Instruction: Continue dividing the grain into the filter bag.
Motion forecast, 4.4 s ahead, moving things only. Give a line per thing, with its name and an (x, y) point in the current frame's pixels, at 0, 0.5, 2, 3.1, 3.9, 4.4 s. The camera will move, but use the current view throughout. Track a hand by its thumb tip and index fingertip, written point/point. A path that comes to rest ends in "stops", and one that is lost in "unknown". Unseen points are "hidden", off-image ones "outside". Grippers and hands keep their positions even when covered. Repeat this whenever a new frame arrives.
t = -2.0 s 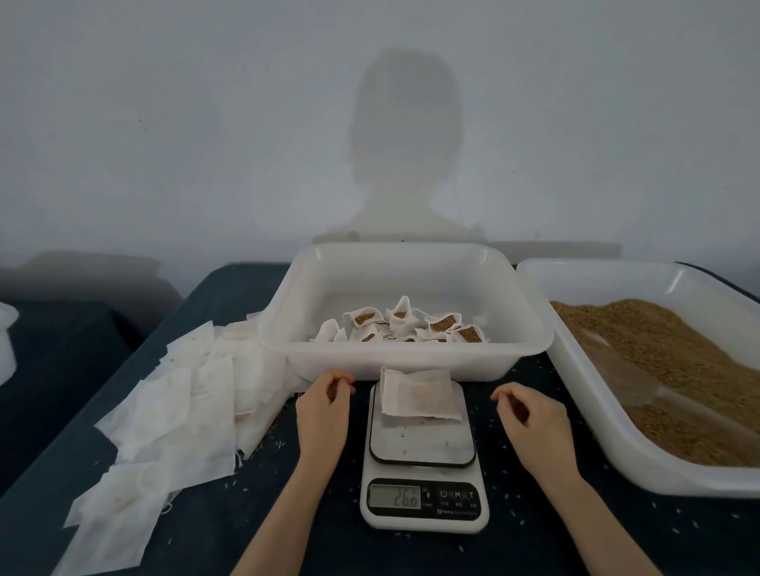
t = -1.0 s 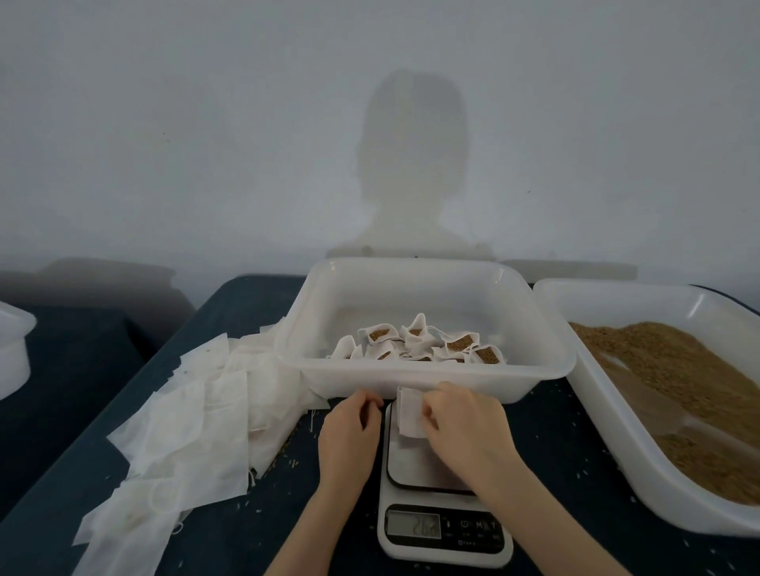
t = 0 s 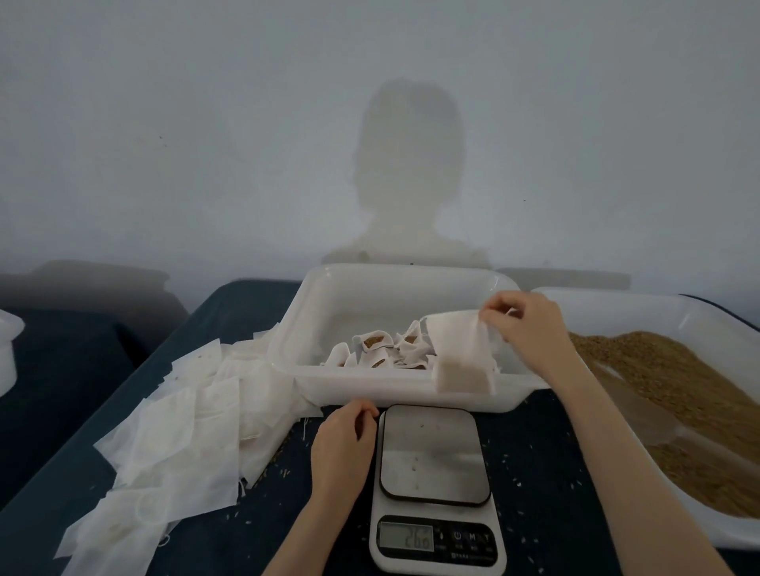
white filter bag: (461, 352) (480, 359) hidden hidden hidden hidden
white filter bag: hidden hidden (252, 418) (389, 426) (438, 421) (452, 419)
left hand: (368, 414)/(379, 416) (369, 413)/(380, 415) (254, 422)/(262, 417) (356, 424)/(362, 396) (432, 438)/(435, 426) (483, 448)/(484, 383)
right hand: (480, 313)/(481, 323) (513, 340)/(510, 352) (336, 465)/(330, 471) (384, 422)/(399, 441) (447, 408)/(454, 425) (462, 421)/(468, 442)

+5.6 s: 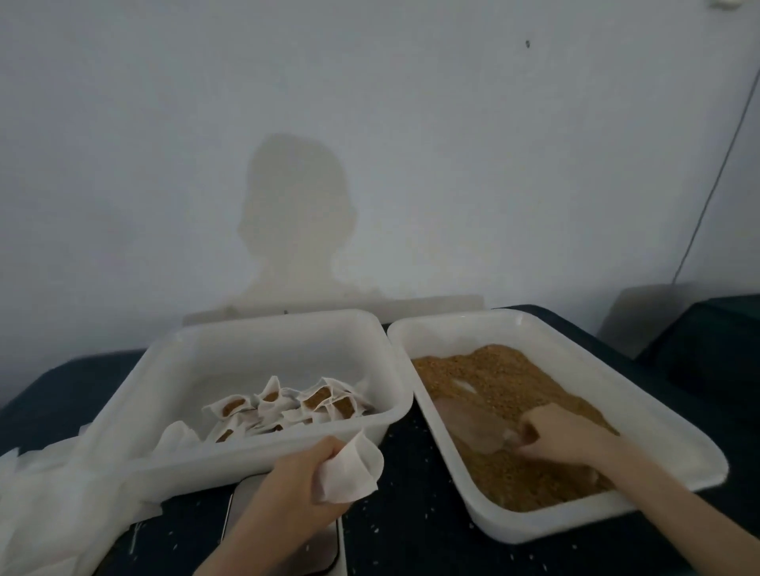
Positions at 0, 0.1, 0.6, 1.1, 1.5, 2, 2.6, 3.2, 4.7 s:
white filter bag: (350, 472) (349, 472) (336, 479) (319, 470) (284, 444) (267, 470) (280, 484) (298, 469) (269, 508)
clear plastic scoop: (487, 430) (485, 425) (452, 391) (445, 355) (392, 379) (346, 454) (328, 454) (314, 410) (457, 434)
left hand: (357, 500)/(357, 468) (355, 500)/(357, 469) (338, 493)/(343, 466) (333, 492)/(328, 467) (303, 468)/(292, 434) (285, 500)/(278, 449) (304, 499)/(293, 461) (324, 472)/(298, 450) (169, 491)/(183, 495)
right hand: (508, 449)/(531, 451) (503, 435)/(530, 444) (455, 387)/(480, 401) (463, 364)/(463, 363) (439, 375)/(429, 375) (409, 436)/(388, 424) (376, 425)/(359, 401) (332, 358)/(328, 345) (339, 447)/(332, 450)

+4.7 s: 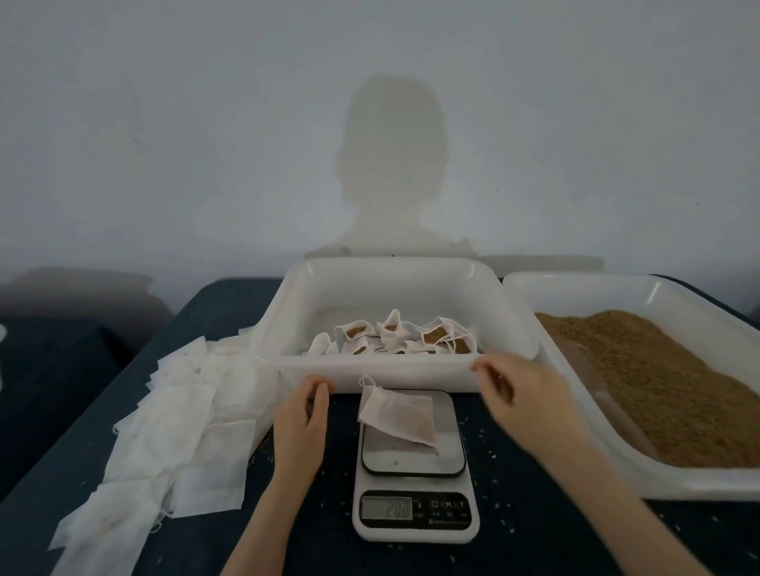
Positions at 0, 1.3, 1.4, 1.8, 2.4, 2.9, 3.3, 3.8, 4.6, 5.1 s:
white filter bag: (399, 416) (399, 416) (399, 416) (399, 416) (371, 410) (371, 407) (374, 397) (382, 287) (404, 325) (404, 325)
white filter bag: (214, 467) (214, 467) (214, 467) (214, 467) (214, 467) (214, 467) (214, 467) (214, 467) (214, 467) (243, 459)
left hand: (323, 386)/(336, 390) (320, 393)/(337, 402) (320, 393)/(337, 402) (319, 393)/(337, 404) (322, 395)/(337, 405) (326, 395)/(340, 406) (325, 396)/(339, 408) (323, 396)/(339, 406) (265, 408)/(269, 399) (234, 412)/(242, 410)
right hand: (477, 374)/(470, 375) (477, 398)/(469, 401) (476, 397)/(468, 401) (471, 400)/(463, 405) (355, 402)/(355, 380) (351, 406)/(367, 399) (368, 397)/(374, 405) (399, 258)/(402, 266) (390, 351)/(396, 363) (342, 414)/(349, 422)

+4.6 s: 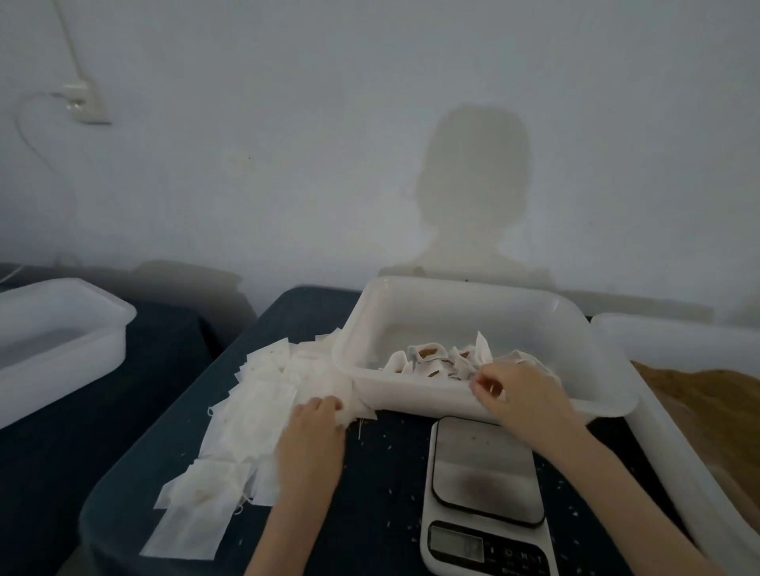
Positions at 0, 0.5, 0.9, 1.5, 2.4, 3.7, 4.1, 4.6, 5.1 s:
white filter bag: (268, 473) (317, 462) (351, 440) (387, 429) (473, 439) (506, 436) (505, 410) (524, 440) (534, 432)
left hand: (340, 416)/(344, 407) (314, 415)/(320, 414) (343, 391)/(342, 398) (327, 443)/(331, 416) (477, 427)/(488, 432) (493, 395)/(490, 401) (538, 438)/(527, 383) (535, 469)/(532, 418) (533, 456)/(542, 414)
right hand: (470, 380)/(475, 393) (418, 436)/(424, 445) (369, 449)/(365, 421) (406, 421)/(397, 416) (467, 396)/(465, 388) (495, 402)/(483, 400) (510, 413)/(511, 422) (527, 444)/(532, 452) (685, 388)/(699, 418)

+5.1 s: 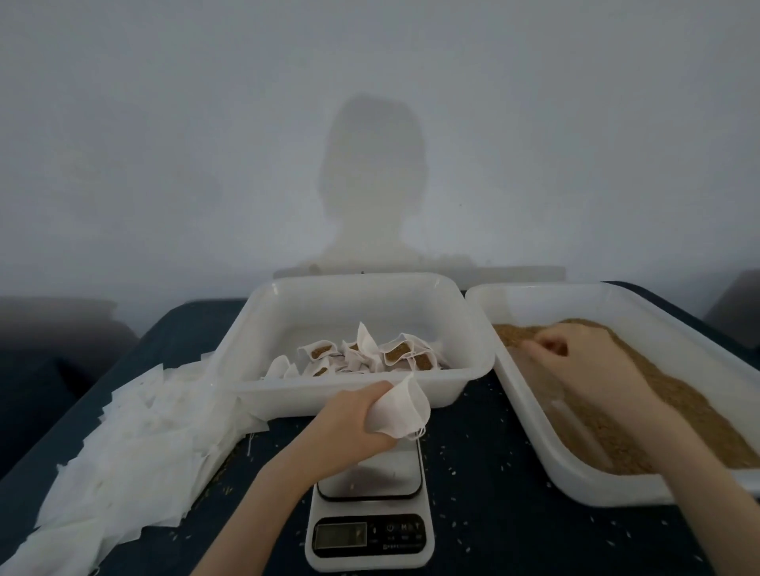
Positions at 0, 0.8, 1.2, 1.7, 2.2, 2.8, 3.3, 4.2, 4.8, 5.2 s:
white filter bag: (400, 410) (443, 409) (445, 416) (429, 425) (402, 402) (365, 412) (377, 422) (379, 414) (381, 419) (383, 424)
clear plastic scoop: (551, 394) (560, 389) (605, 380) (562, 345) (525, 338) (451, 402) (446, 411) (426, 388) (427, 374) (429, 378)
left hand: (403, 432)/(409, 391) (449, 426)/(467, 395) (447, 432)/(464, 405) (427, 446)/(437, 396) (413, 421)/(414, 387) (378, 433)/(382, 399) (390, 445)/(394, 400) (408, 430)/(386, 381) (419, 426)/(401, 390) (419, 429)/(402, 393)
right hand: (516, 343)/(529, 366) (582, 391)/(591, 395) (621, 366)/(634, 373) (583, 353)/(583, 361) (575, 360)/(557, 336) (531, 405)/(493, 389) (518, 409)/(476, 388) (463, 362)/(444, 344) (451, 341)/(437, 323) (454, 344)/(439, 326)

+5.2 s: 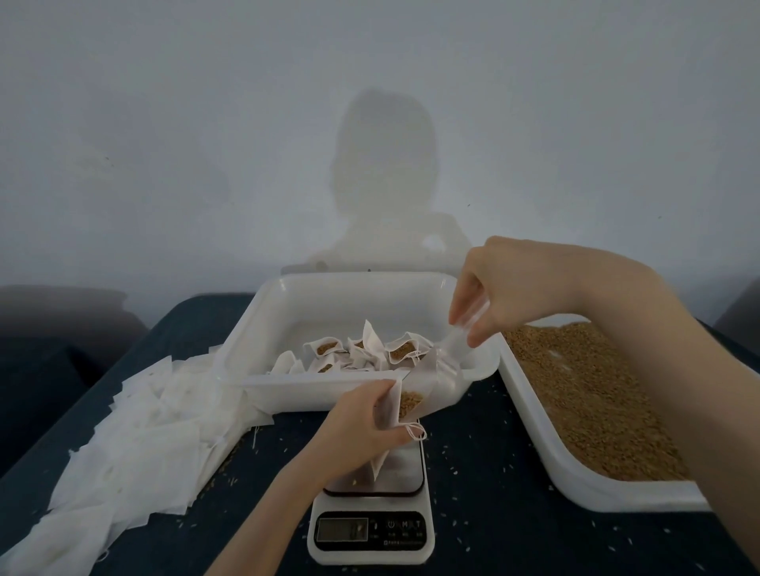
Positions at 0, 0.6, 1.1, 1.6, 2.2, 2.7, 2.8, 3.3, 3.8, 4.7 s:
white filter bag: (387, 422) (388, 423) (383, 412) (379, 410) (372, 433) (360, 435) stops
clear plastic scoop: (435, 378) (439, 378) (450, 388) (464, 373) (582, 391) (560, 398) (572, 407) stops
left hand: (423, 428)/(407, 392) (421, 428)/(411, 407) (404, 419)/(408, 384) (398, 380)/(399, 390) (361, 418)/(383, 419) (348, 442)/(356, 410) (336, 437)/(341, 402) (294, 426)/(295, 414) (299, 431)/(297, 420) (332, 424)/(335, 419)
right hand: (460, 345)/(446, 326) (476, 346)/(458, 329) (511, 382)/(494, 357) (535, 383)/(521, 356) (616, 396)/(623, 392) (572, 390)/(567, 367) (524, 402)/(506, 394) (471, 421)/(455, 423) stops

